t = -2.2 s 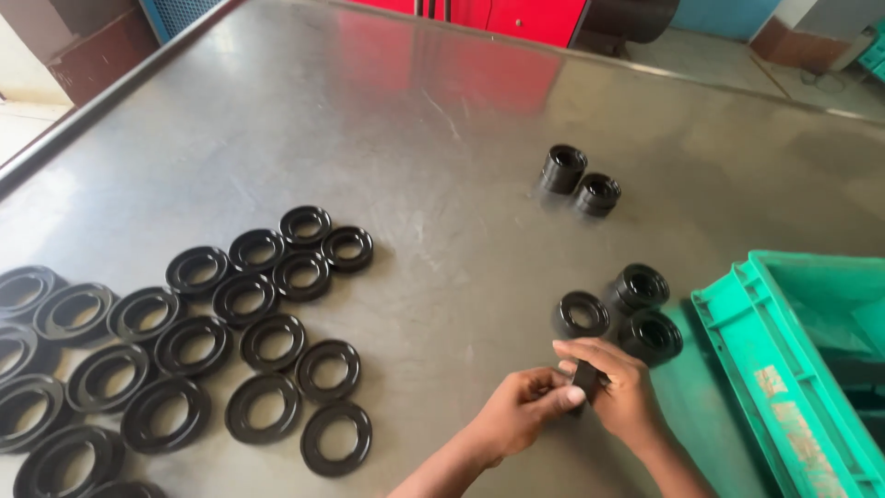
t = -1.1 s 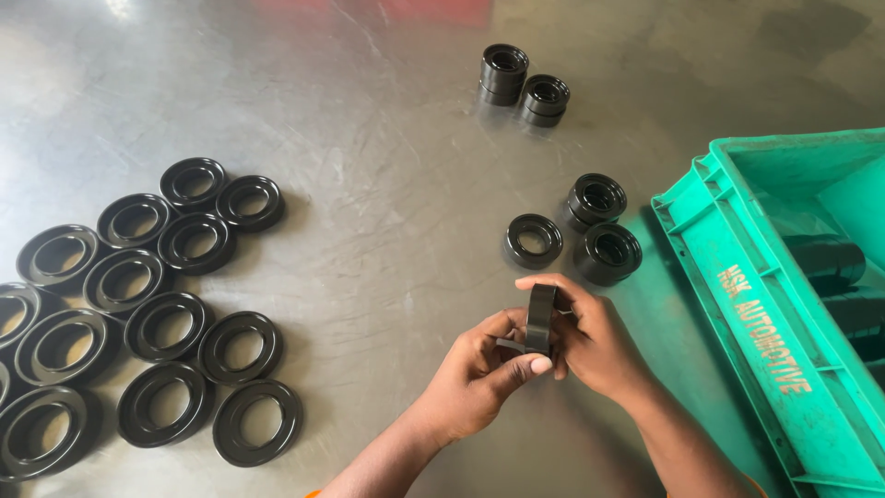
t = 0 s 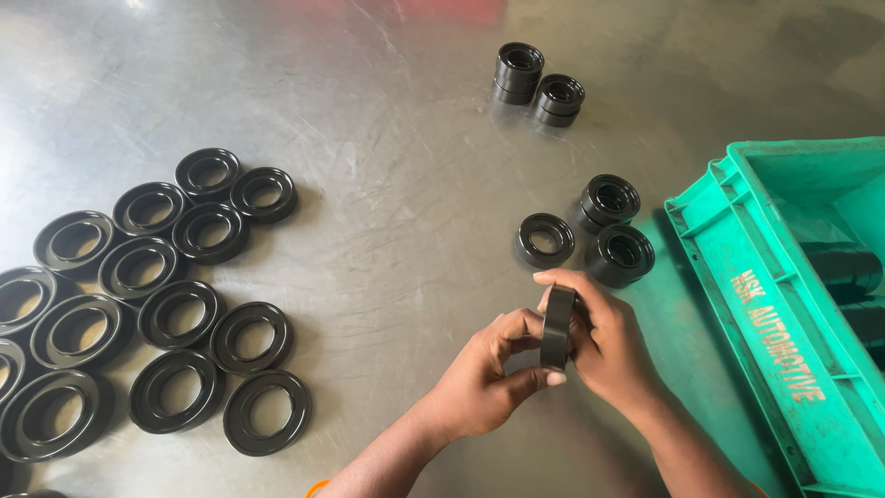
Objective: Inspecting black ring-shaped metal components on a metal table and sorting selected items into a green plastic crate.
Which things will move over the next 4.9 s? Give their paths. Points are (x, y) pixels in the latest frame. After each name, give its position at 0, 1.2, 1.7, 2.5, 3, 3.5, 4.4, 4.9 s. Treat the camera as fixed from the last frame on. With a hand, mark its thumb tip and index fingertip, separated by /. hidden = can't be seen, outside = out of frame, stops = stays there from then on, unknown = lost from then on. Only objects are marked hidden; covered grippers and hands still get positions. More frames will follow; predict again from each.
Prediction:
black metal ring: (557, 328) (555, 323) (557, 325) (545, 319) (499, 289) (489, 140) (562, 94) (562, 94)
black metal ring: (263, 194) (263, 194) (263, 194) (263, 194) (263, 194) (263, 194) (263, 194) (290, 219)
black metal ring: (209, 173) (209, 173) (209, 173) (209, 173) (209, 173) (209, 173) (209, 173) (246, 194)
black metal ring: (149, 210) (149, 210) (149, 210) (149, 210) (149, 210) (149, 210) (149, 210) (181, 219)
black metal ring: (209, 232) (209, 232) (209, 232) (209, 232) (209, 232) (209, 232) (209, 232) (229, 246)
left hand: (561, 378)/(561, 346) (558, 374)/(567, 343) (561, 374)/(565, 350) (551, 356)/(563, 338) (497, 289)/(517, 285) (473, 270)/(453, 243) (515, 317)/(500, 299) (506, 334)/(495, 314)
right hand: (560, 310)/(542, 278) (573, 324)/(545, 272) (562, 336)/(540, 292) (553, 337)/(530, 299) (497, 324)/(506, 256) (470, 164)/(497, 129) (376, 145)/(373, 113) (204, 287)/(192, 235)

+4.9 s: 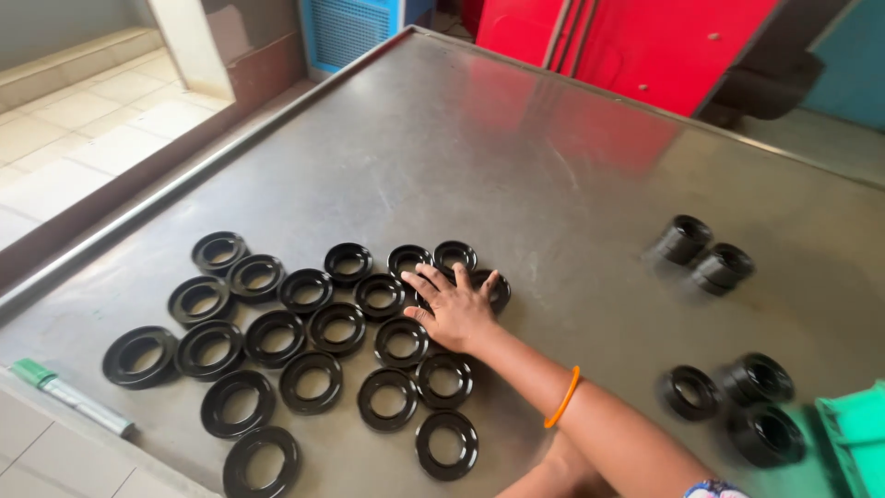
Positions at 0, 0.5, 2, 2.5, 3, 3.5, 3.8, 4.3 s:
black metal ring: (491, 289) (548, 393) (720, 484) (711, 488) (653, 456) (690, 472) (760, 485) outside
black metal ring: (455, 259) (508, 318) (508, 318) (508, 318) (508, 318) (508, 318) (513, 328) (706, 484)
black metal ring: (409, 263) (439, 303) stops
black metal ring: (434, 293) (467, 346) stops
left hand: (632, 458)/(624, 434) outside outside (690, 481)/(699, 494) (601, 393)/(660, 431) (609, 393)/(602, 386) (524, 365)/(521, 323) outside
right hand: (404, 317)/(405, 275) (545, 424)/(536, 378) (694, 481)/(680, 452) (696, 477)/(690, 445) outside/(681, 474) (643, 491)/(654, 463) (710, 487)/outside (699, 484)/(690, 445)

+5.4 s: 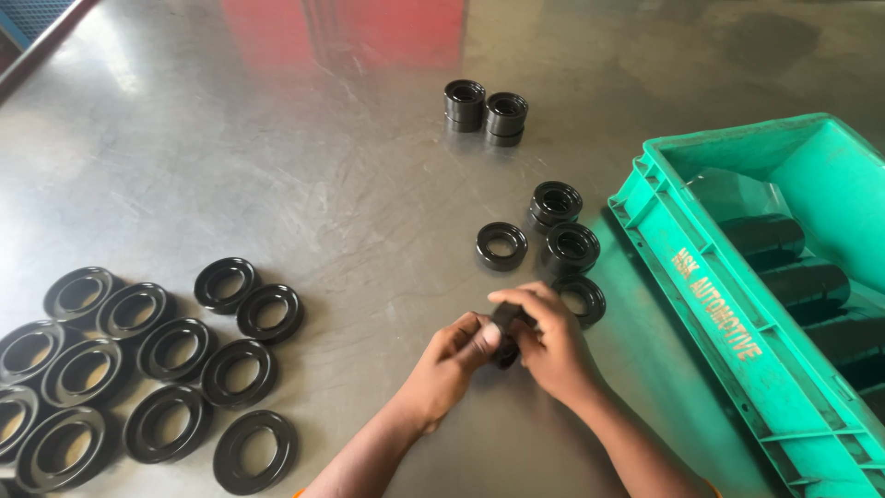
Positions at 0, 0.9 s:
black metal ring: (503, 333) (466, 329)
left hand: (502, 336)/(510, 339) (422, 287)/(472, 302)
right hand: (510, 324)/(496, 292) (461, 372)/(460, 339)

